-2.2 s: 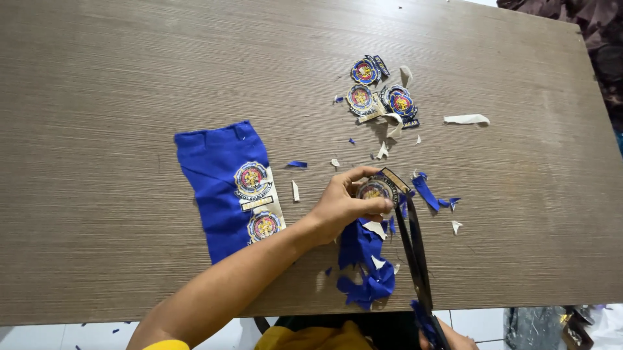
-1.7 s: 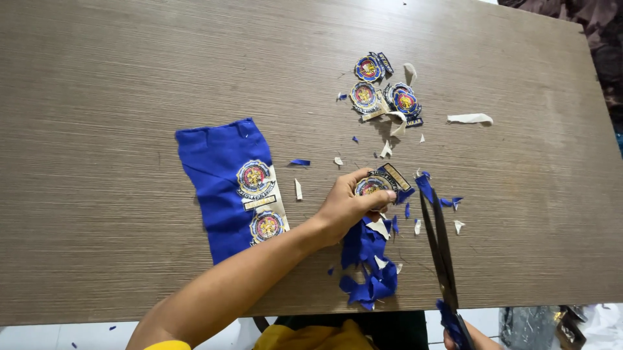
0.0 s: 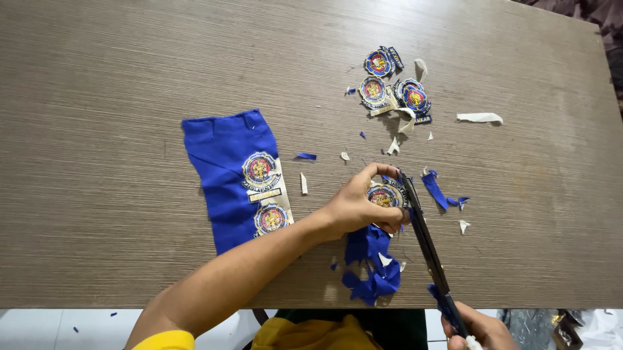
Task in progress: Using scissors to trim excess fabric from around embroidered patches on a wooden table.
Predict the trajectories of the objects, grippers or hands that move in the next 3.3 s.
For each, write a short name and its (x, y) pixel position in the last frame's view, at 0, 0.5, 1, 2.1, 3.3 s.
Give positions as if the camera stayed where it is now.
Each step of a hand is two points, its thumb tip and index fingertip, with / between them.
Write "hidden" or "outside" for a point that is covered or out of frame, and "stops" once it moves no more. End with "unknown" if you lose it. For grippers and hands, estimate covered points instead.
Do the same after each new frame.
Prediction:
large black scissors: (435, 267) (487, 244) (504, 176) (473, 195) hidden
round embroidered patch: (386, 196) (409, 210) (414, 232) (413, 218) (402, 205)
left hand: (404, 220)/(399, 179) (402, 206)/(403, 189) (411, 222)/(410, 217) (411, 215)/(423, 207) (408, 189)/(407, 182)
right hand: (452, 327)/(433, 313) (475, 296)/(460, 285) (435, 222)/(448, 221) (413, 236)/(422, 242) unknown

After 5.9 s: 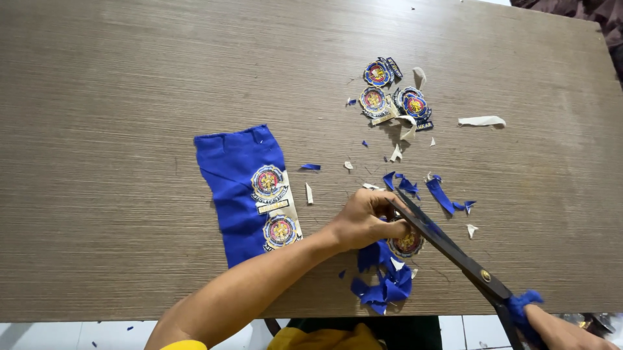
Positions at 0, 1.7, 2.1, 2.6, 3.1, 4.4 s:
large black scissors: (478, 271) hidden hidden (505, 257) (434, 276) (431, 264)
left hand: (409, 228)/(415, 219) (417, 236)/(422, 227) (416, 238)/(420, 224) (409, 218)/(420, 193) (411, 214)/(409, 207) (410, 204)/(412, 199)

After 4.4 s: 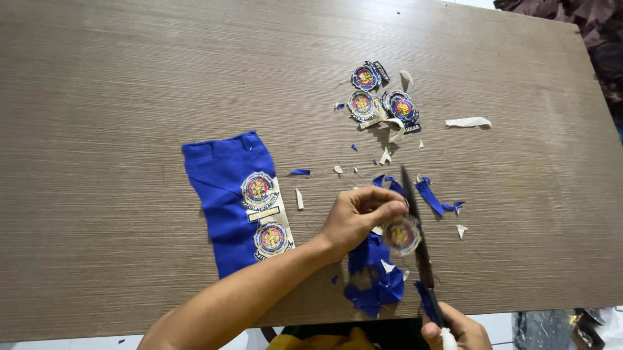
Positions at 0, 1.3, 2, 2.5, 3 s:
large black scissors: (424, 267) (479, 190) (450, 253) hidden hidden
round embroidered patch: (400, 233) (411, 227) (388, 204) (386, 209) (385, 210)
left hand: (401, 209)/(403, 203) (409, 237)/(409, 223) (396, 208)/(394, 206) (399, 215)/(393, 204) (401, 217)/(394, 204)
right hand: (420, 316)/(432, 336) (426, 242)/(437, 247) (466, 327)/(422, 311) unknown

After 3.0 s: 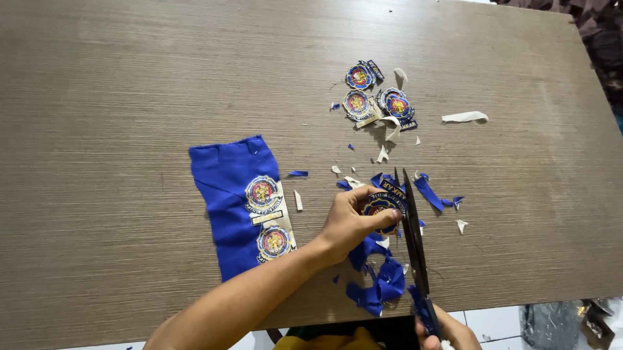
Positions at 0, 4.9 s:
left hand: (399, 215)/(392, 203) (402, 230)/(385, 191)

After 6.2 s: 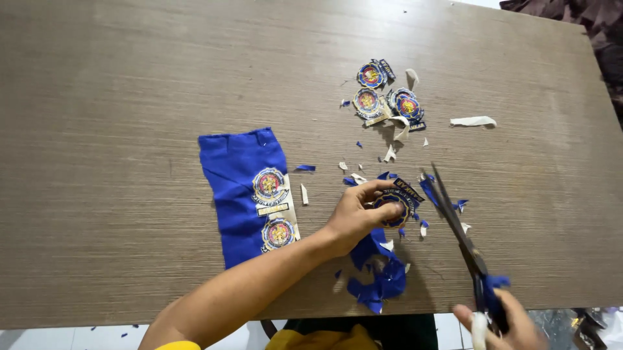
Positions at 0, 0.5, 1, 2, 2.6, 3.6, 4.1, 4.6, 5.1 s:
large black scissors: (471, 253) (434, 194) (427, 172) (427, 172) (427, 172) (427, 172) (427, 172) (431, 176) (438, 192)
round embroidered patch: (394, 206) (394, 200) (392, 200) (395, 179) (393, 179) (385, 122) stops
blue fabric with two patches: (249, 196) (249, 196) (249, 196) (249, 196) (249, 196) (249, 196) (249, 196) (234, 200) (244, 195)
blue fabric scrap: (369, 249) (369, 249) (369, 249) (369, 249) (369, 249) (361, 206) (326, 182) stops
left hand: (401, 206)/(399, 186) (399, 198)/(396, 163) (399, 198)/(387, 160) (391, 185)/(388, 179) (369, 152)/(363, 128) (224, 221)/(186, 201) (215, 221)/(191, 207) (214, 225)/(194, 206) (248, 247)/(259, 199)
right hand: (457, 314)/(476, 296) (441, 258)/(459, 233) (426, 194)/(422, 194) (438, 174)/(441, 169) (416, 178)/(412, 181) (358, 191)/(367, 193) (431, 220)/(429, 203) (435, 256)/(466, 256) (457, 262)/(460, 264)

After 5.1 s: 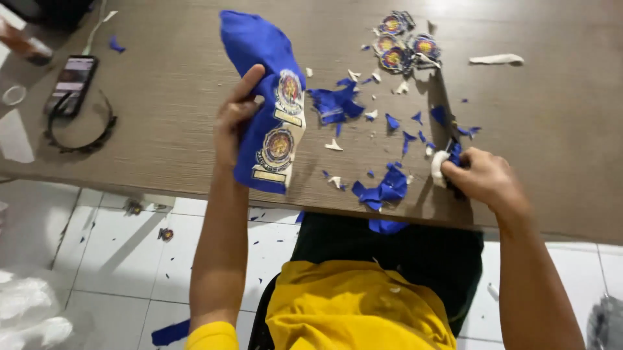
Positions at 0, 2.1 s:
large black scissors: (448, 122) (422, 171)
blue fabric with two patches: (268, 102) (352, 91)
left hand: (255, 102)/(266, 74) (330, 77)/(314, 78)
right hand: (446, 163)/(456, 174) (405, 216)/(408, 220)

